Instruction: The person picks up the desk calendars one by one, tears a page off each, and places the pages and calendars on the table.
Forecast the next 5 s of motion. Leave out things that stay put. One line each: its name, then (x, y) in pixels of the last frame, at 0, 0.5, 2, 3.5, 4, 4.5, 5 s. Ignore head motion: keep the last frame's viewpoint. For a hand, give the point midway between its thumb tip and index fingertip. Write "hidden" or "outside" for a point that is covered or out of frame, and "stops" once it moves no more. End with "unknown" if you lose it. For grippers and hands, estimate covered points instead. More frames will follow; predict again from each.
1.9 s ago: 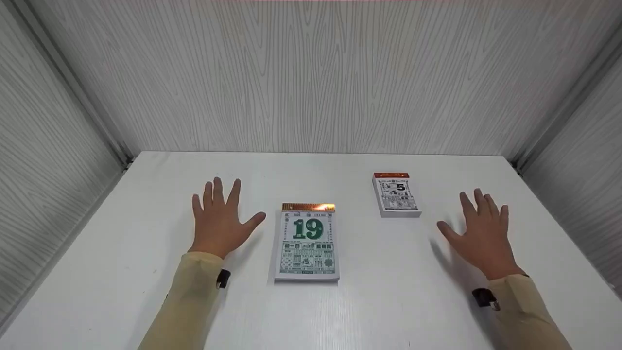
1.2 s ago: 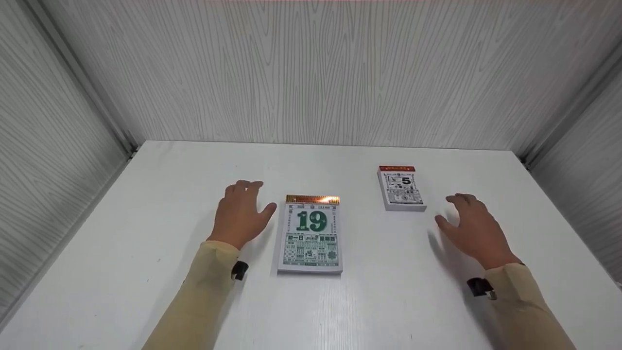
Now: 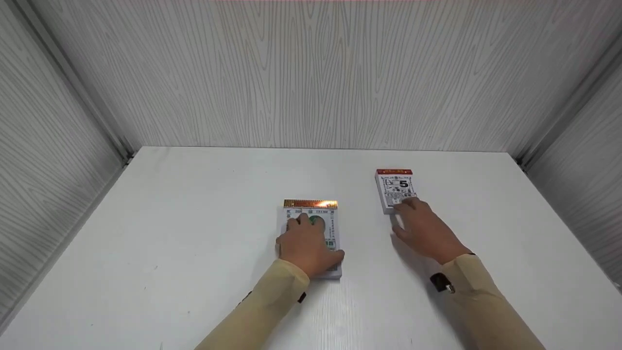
large green-print tear-off calendar: (309, 238) (292, 234) (248, 235) stops
small red-topped tear-off calendar: (398, 191) (398, 191) (398, 191) (374, 219) (358, 236) (348, 243) (348, 243)
calendar page numbered 5: (398, 192) (398, 192) (398, 192) (375, 221) (359, 238) (349, 245) (348, 245)
left hand: (324, 234) (309, 232) (297, 212) (310, 227) (321, 233) (324, 240) (328, 252)
right hand: (391, 214) (395, 218) (397, 218) (372, 250) (354, 270) (357, 256) (366, 241)

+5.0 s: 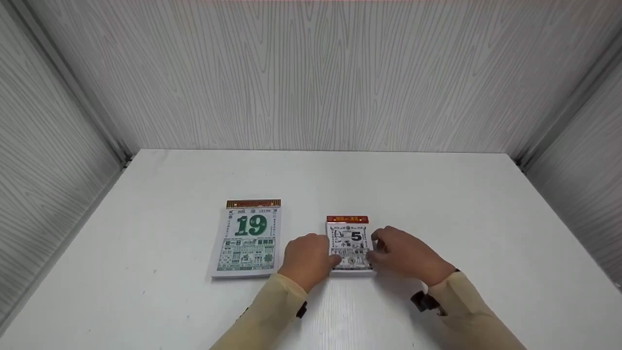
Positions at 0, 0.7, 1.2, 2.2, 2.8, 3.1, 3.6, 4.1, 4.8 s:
small red-topped tear-off calendar: (349, 245) (342, 264) (343, 264) (345, 262) (342, 251) (345, 246) stops
calendar page numbered 5: (349, 247) (342, 266) (343, 266) (345, 265) (342, 255) (345, 250) stops
left hand: (328, 254) (319, 270) (320, 263) (321, 251) (320, 241) (322, 236) (324, 218) (332, 211) (335, 213)
right hand: (367, 243) (359, 261) (357, 259) (359, 246) (358, 231) (357, 225) (357, 221) (357, 219) (359, 216)

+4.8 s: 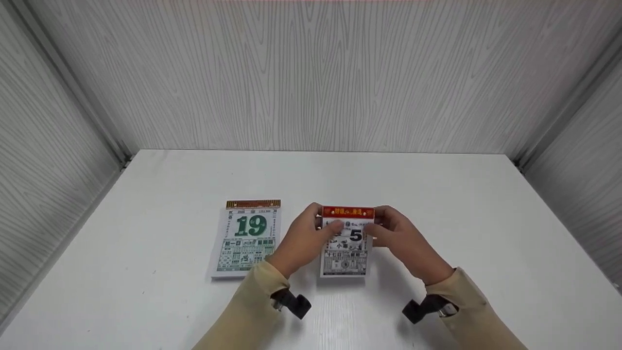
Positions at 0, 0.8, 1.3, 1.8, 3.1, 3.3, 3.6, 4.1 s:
small red-topped tear-off calendar: (346, 242) (356, 229) (357, 230) (355, 234) (351, 230) stops
calendar page numbered 5: (346, 246) (356, 234) (357, 236) (355, 238) (352, 235) (351, 232) (350, 230) (351, 226)
left hand: (335, 213) (330, 206) (337, 204) (337, 204) (330, 199) (328, 199) (327, 197) (326, 203)
right hand: (359, 216) (365, 209) (367, 209) (366, 210) (341, 254) (341, 253) (340, 252) (347, 246)

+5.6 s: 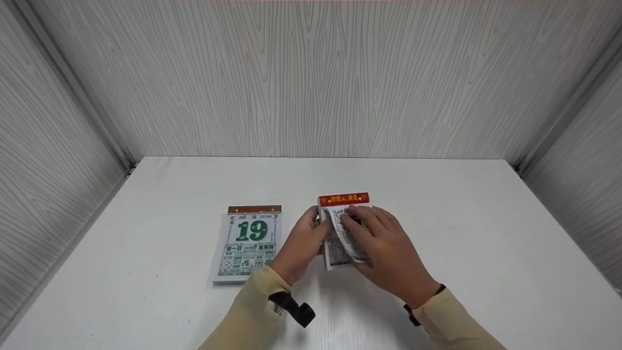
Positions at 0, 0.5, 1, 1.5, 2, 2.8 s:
calendar page numbered 5: (351, 233) (359, 221) (358, 221) (357, 220) (359, 211) (357, 198)
right hand: (342, 231) (357, 221) (358, 223) (355, 222) (362, 207) (343, 182)

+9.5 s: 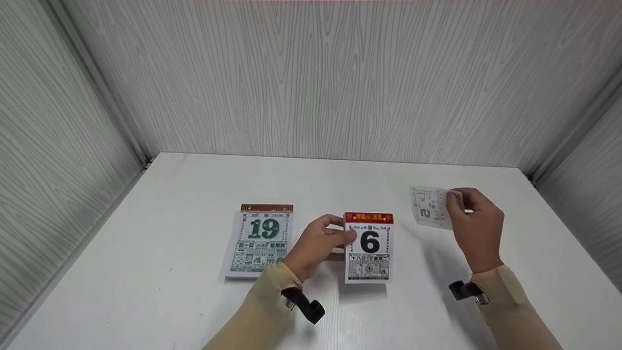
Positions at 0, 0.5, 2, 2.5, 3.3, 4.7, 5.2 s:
small red-topped tear-off calendar: (368, 248) (374, 255) (381, 282) (390, 267) (392, 261) stops
calendar page numbered 5: (435, 208) (436, 211) (435, 218) (437, 215) (435, 238) (444, 261) hidden
left hand: (349, 225) (355, 232) (381, 296) (390, 278) (391, 271) stops
right hand: (444, 188) (445, 190) (442, 196) (444, 195) (426, 235) (423, 252) (390, 244)

